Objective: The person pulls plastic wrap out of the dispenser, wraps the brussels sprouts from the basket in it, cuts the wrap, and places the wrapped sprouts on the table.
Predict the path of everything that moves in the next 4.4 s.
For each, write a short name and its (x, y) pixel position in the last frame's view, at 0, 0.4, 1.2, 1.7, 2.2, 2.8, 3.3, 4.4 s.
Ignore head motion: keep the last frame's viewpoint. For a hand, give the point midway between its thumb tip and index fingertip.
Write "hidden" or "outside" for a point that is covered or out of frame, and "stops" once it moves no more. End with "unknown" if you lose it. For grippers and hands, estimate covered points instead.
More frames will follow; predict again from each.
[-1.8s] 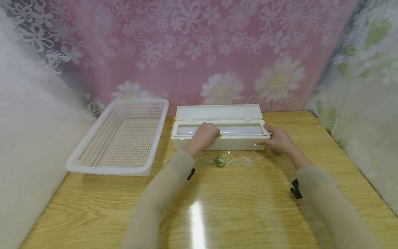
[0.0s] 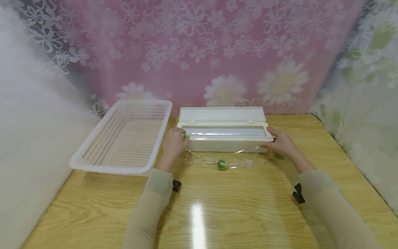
left hand: (191, 135) (191, 134) (189, 137) (189, 137) (189, 137) (185, 138) (188, 130) (221, 165)
right hand: (266, 135) (267, 135) (267, 136) (267, 135) (267, 135) (267, 135) (267, 135) (227, 167)

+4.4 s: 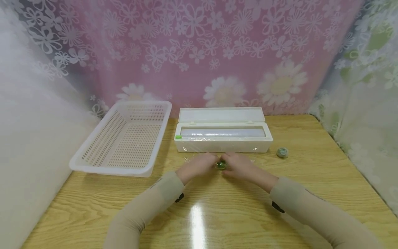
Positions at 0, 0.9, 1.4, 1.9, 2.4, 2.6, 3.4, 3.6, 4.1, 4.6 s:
green brussels sprout: (221, 165) (223, 166) (223, 174) (222, 180) (221, 179) (222, 177) (221, 172) (221, 170) (220, 166) (219, 164)
sheet of clear plastic wrap: (221, 154) (221, 154) (221, 160) (221, 163) (221, 164) (222, 166) (221, 164) stops
left hand: (221, 165) (223, 169) (224, 177) (224, 183) (225, 183) (224, 178) (223, 172) (222, 172) (219, 168) (221, 165)
right hand: (226, 167) (228, 168) (229, 177) (225, 183) (228, 178) (230, 175) (227, 171) (227, 170) (227, 167) (226, 165)

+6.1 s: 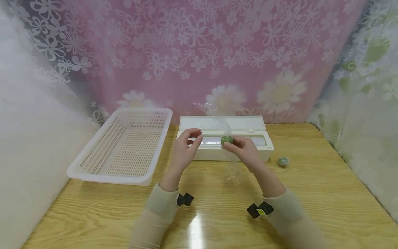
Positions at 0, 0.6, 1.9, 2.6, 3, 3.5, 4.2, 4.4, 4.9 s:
sheet of clear plastic wrap: (226, 133) (226, 135) (221, 136) (217, 132) (221, 130) (214, 130) (214, 131) (216, 131) (218, 133)
left hand: (207, 133) (232, 142) (222, 142) (223, 141) (225, 137) (223, 136) (224, 136) (224, 134) (230, 141)
right hand: (227, 145) (229, 145) (225, 147) (235, 146) (232, 147) (234, 145) (231, 140) (233, 141) (231, 143)

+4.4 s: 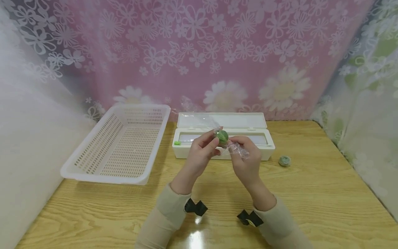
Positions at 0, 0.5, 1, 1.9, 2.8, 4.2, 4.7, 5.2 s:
green brussels sprout: (222, 137) (221, 141) (224, 140) (221, 139) (220, 140) (229, 145) (223, 144) (226, 144)
sheet of clear plastic wrap: (216, 131) (218, 133) (221, 129) (219, 125) (228, 126) (235, 129) (234, 128) (241, 134)
left hand: (225, 134) (231, 142) (229, 140) (226, 140) (226, 141) (232, 147) stops

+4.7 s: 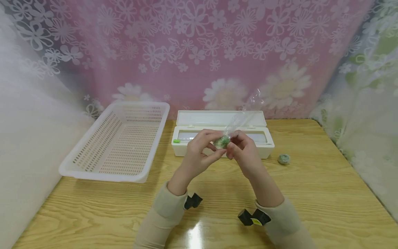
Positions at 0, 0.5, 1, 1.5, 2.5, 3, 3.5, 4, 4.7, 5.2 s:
green brussels sprout: (223, 142) (226, 142) (223, 142) (225, 137) (217, 139) (222, 139) (218, 138) (214, 135) (217, 138) (221, 143)
sheet of clear plastic wrap: (234, 127) (241, 132) (233, 139) (230, 136) (218, 139) (225, 139) (219, 138) (214, 135) (218, 139) (219, 143)
left hand: (230, 144) (231, 143) (230, 144) (222, 134) (225, 138) (226, 140) (222, 139) (219, 136) (220, 134) (225, 143)
right hand: (229, 142) (236, 139) (231, 139) (230, 134) (226, 138) (231, 135) (228, 139) (220, 145) (228, 136) (230, 141)

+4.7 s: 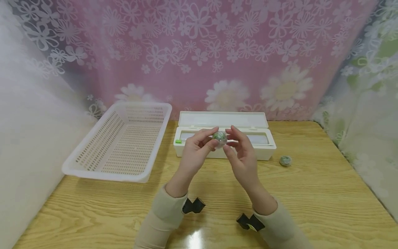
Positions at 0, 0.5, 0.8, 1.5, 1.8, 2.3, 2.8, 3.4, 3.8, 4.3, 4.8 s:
left hand: (223, 135) (227, 143) (225, 142) (229, 140) (228, 136) (228, 138) (227, 136) (229, 140) (227, 139) (229, 139) (232, 143)

